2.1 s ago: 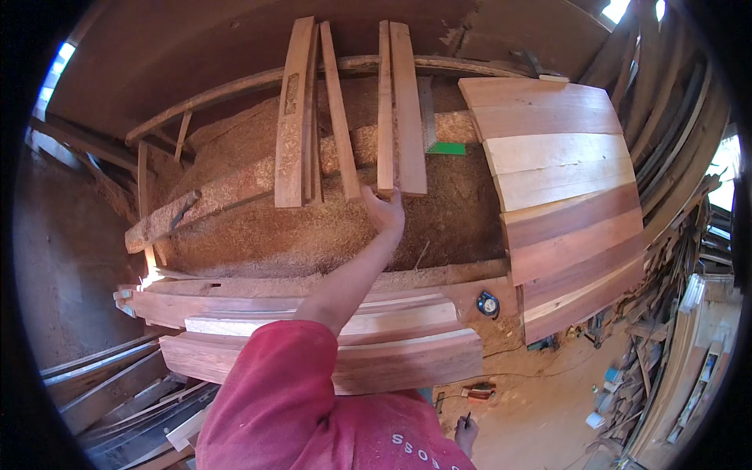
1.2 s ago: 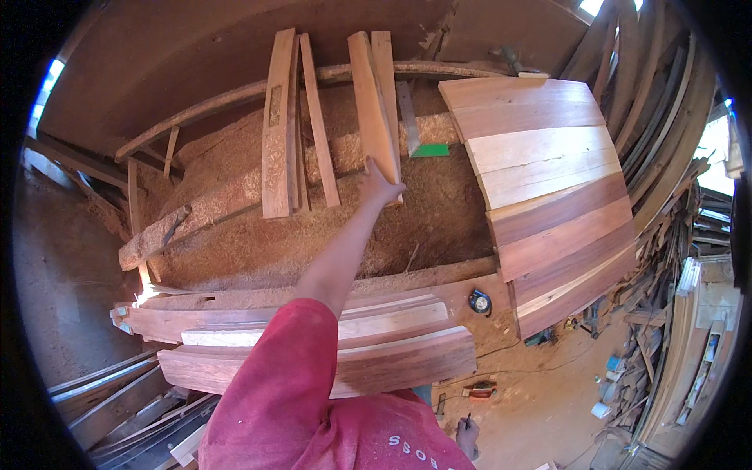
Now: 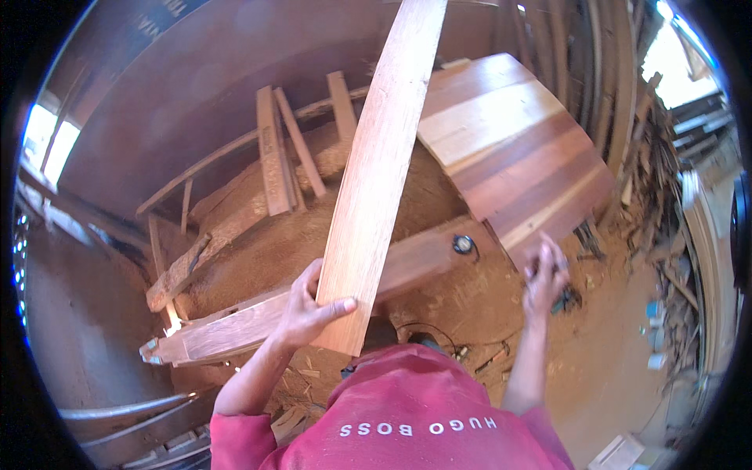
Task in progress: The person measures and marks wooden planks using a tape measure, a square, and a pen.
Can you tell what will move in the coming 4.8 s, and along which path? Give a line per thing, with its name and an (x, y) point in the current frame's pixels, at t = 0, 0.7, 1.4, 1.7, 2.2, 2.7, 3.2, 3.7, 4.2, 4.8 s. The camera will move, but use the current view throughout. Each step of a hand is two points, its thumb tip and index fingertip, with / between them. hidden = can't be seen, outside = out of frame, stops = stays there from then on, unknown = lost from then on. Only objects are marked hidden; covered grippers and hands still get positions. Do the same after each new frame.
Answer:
thick pale wooden plank: (382, 164) (546, 256) (447, 238) (393, 237) (302, 289) (297, 287) (301, 278) (324, 270) (341, 270) (337, 282)
black pen: hidden (549, 315) (396, 356) (360, 355) (333, 327) (323, 326) (329, 320) (361, 311) (359, 310) (464, 258)
left hand: (358, 304)/(343, 260) (393, 390)/(380, 330) (329, 374)/(287, 337) (296, 396)/(286, 334) (231, 373)/(281, 371) (228, 361)/(277, 366) (218, 351)/(250, 350) (243, 348)/(227, 317) (246, 336)/(236, 309) (249, 343)/(235, 295)
right hand: (546, 246)/(542, 235) (524, 302)/(526, 280) (349, 354)/(365, 319) (326, 365)/(346, 312) (285, 328)/(307, 305) (271, 329)/(300, 299) (288, 320)/(312, 293) (324, 313)/(354, 281) (328, 319)/(356, 289) (450, 260)/(467, 246)

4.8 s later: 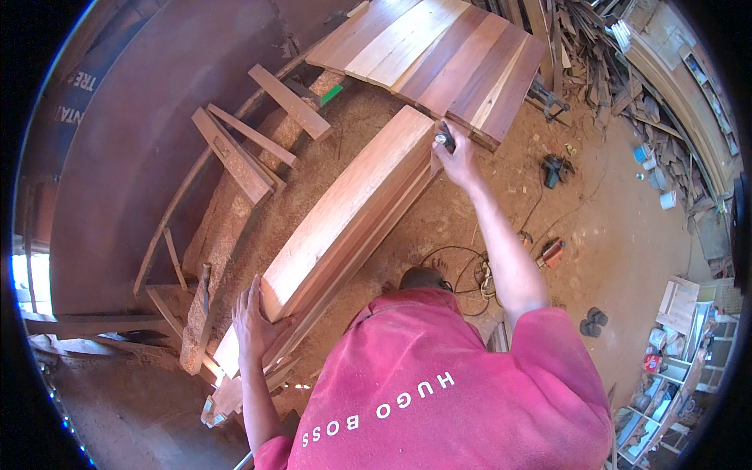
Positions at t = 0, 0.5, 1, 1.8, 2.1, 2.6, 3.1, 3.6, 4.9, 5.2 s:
thick pale wooden plank: (347, 206) (349, 206) (346, 210) (352, 216) (350, 217) (345, 223) (367, 235) (349, 253) (347, 252) (349, 247)
narrow wooden strip: hidden hidden hidden (252, 159) (252, 159) (252, 159) (252, 159) (274, 174) (242, 166) (234, 162)
black pen: (448, 135) (450, 133) (448, 136) (468, 130) (471, 131) (449, 46) (289, 164) (312, 193) (276, 189) (281, 155)
left hand: (290, 322)/(254, 277) (293, 320)/(260, 279) (292, 323)/(260, 282) (297, 318)/(265, 279) (296, 316)/(267, 281) (265, 284)/(255, 281) (264, 295)/(267, 306) stops
right hand: (437, 141)/(445, 126) (433, 141)/(436, 135) (430, 140)/(434, 136) (446, 141)/(452, 129) (450, 140)/(453, 132) (427, 53)/(425, 49) (286, 173)/(296, 171) (285, 178)/(292, 185) (272, 203)/(279, 187) (283, 168)/(285, 149)

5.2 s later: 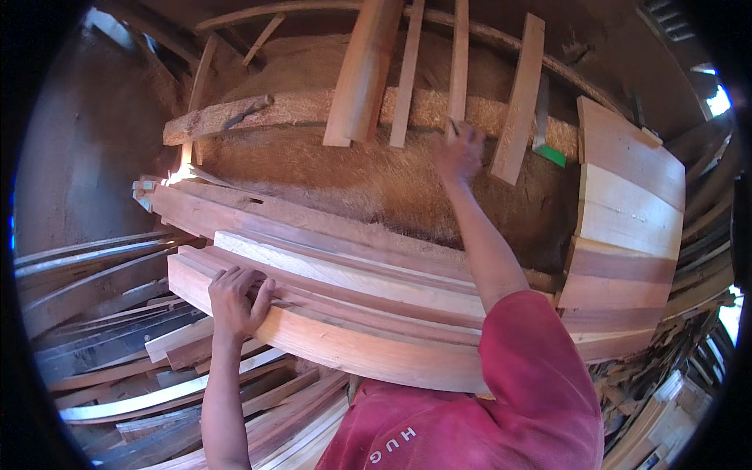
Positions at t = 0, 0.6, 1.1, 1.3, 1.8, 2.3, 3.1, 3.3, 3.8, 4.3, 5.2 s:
thick pale wooden plank: (376, 350) (380, 352) (384, 351) (384, 351) (386, 352) (385, 355) (393, 354) (395, 353) (388, 355) stops
flat wooden plank with knots and lines: (522, 100) (522, 100) (522, 100) (522, 100) (525, 97) (509, 80) (561, 67) (570, 68) (555, 64) (550, 61) (547, 61)
black pen: (454, 127) (456, 139) (458, 148) (479, 148) (525, 161) (529, 147) (540, 111) (550, 103) (535, 105) (530, 101) (530, 107)
right hand: (438, 138)/(463, 128) (457, 142)/(456, 152) (452, 154)/(466, 154) (470, 147)/(486, 140) (505, 162)/(512, 167) (489, 168)/(515, 150) (589, 77)/(556, 61) (596, 78)/(571, 57) (588, 74)/(559, 56) (584, 74)/(552, 54) (564, 66)/(554, 67)

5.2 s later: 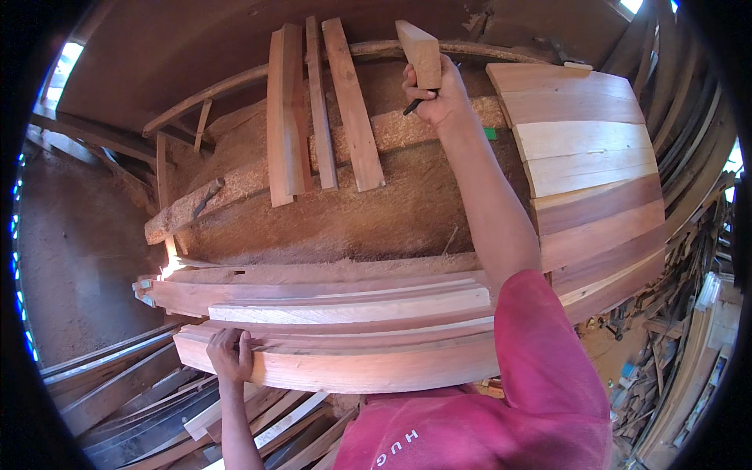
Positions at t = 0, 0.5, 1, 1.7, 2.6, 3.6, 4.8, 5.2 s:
thick pale wooden plank: (376, 368) (377, 366) (382, 366) (370, 366) (358, 368) (390, 348) (395, 368) (395, 368)
flat wooden plank with knots and lines: (419, 53) (422, 53) (399, 97) (395, 103) (396, 91) (436, 104) (270, 411) (233, 450)
black pen: (415, 105) (417, 107) (431, 136) (314, 193) (423, 165) (485, 208) (439, 468) (456, 424)
left hand: (246, 334)/(244, 341) (246, 332)/(244, 340) (250, 333)/(246, 340) (257, 336)/(250, 335) (261, 341)/(251, 332) (248, 326)/(246, 325) (174, 334)/(203, 308) (166, 445)/(154, 400)
right hand: (432, 50)/(419, 57) (435, 52)/(420, 58) (413, 133)/(417, 144) (303, 210)/(312, 212) (410, 178)/(440, 159) (479, 144)/(459, 154) outside/(395, 448) (432, 429)/(427, 410)

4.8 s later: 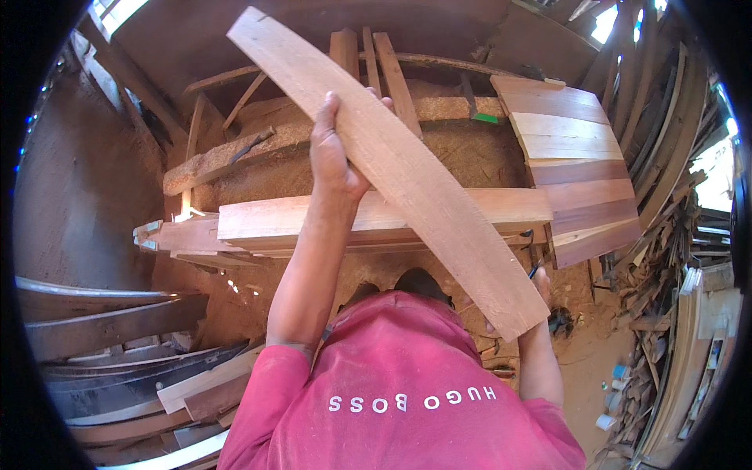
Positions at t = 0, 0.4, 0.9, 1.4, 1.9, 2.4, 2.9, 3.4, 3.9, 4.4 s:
thick pale wooden plank: (470, 207) (470, 207) (470, 207) (470, 207) (481, 223) (470, 226) (466, 224) (451, 231) stops
flat wooden plank with knots and lines: (399, 170) (331, 222) (288, 308) (464, 166) (455, 196) (457, 199) (449, 199) (400, 39) (440, 152) (453, 192)
black pen: (532, 271) (517, 279) (501, 272) (542, 254) (564, 255) (554, 233) (555, 230) (591, 230) (561, 262) (581, 207)
left hand: (329, 97)/(362, 92) (213, 224)/(248, 154) (221, 362)/(205, 281) (426, 221)/(429, 156) (408, 225)/(423, 180) (405, 229)/(424, 173) (392, 232)/(409, 178) (461, 87)/outside (310, 21)/(307, 38) (336, 219)/(340, 210)
right hand: (553, 285)/(483, 271) (500, 281)/(487, 275) (490, 280)/(480, 276) (526, 251)/(520, 248) (553, 243)/(557, 230) (540, 226)/(544, 221) (543, 220)/(545, 232) (571, 207)/(573, 191) (524, 260)/(542, 222) (563, 197)/(549, 197)

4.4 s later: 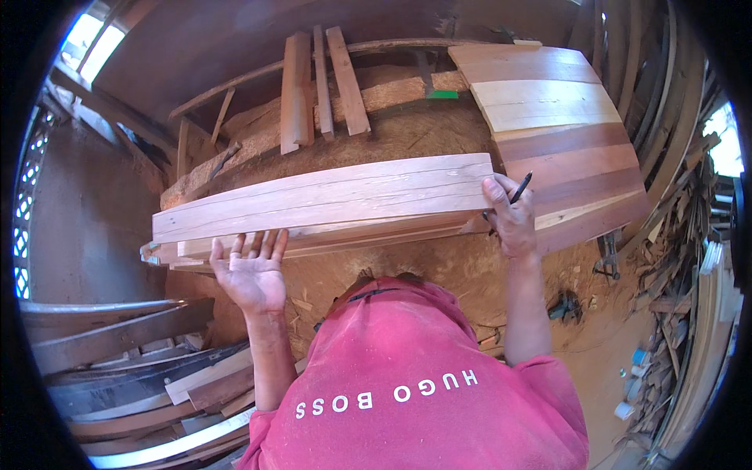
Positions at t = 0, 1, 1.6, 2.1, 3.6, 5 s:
thick pale wooden plank: (382, 229) (382, 229) (375, 216) (374, 215) (373, 188) (375, 198)
black pen: (519, 189) (527, 183) (507, 220) (505, 220) (507, 169) (502, 189)
left hand: (214, 241)/(245, 226) (259, 249)/(245, 185) (257, 244)/(257, 198) (263, 245)/(261, 198) (272, 231)/(263, 186) (272, 237)/(274, 186)
right hand: (484, 179)/(476, 180) (507, 173)/(514, 167) (484, 214)/(492, 216) (482, 209)/(495, 204) (477, 179)/(493, 180) (478, 182)/(490, 202)

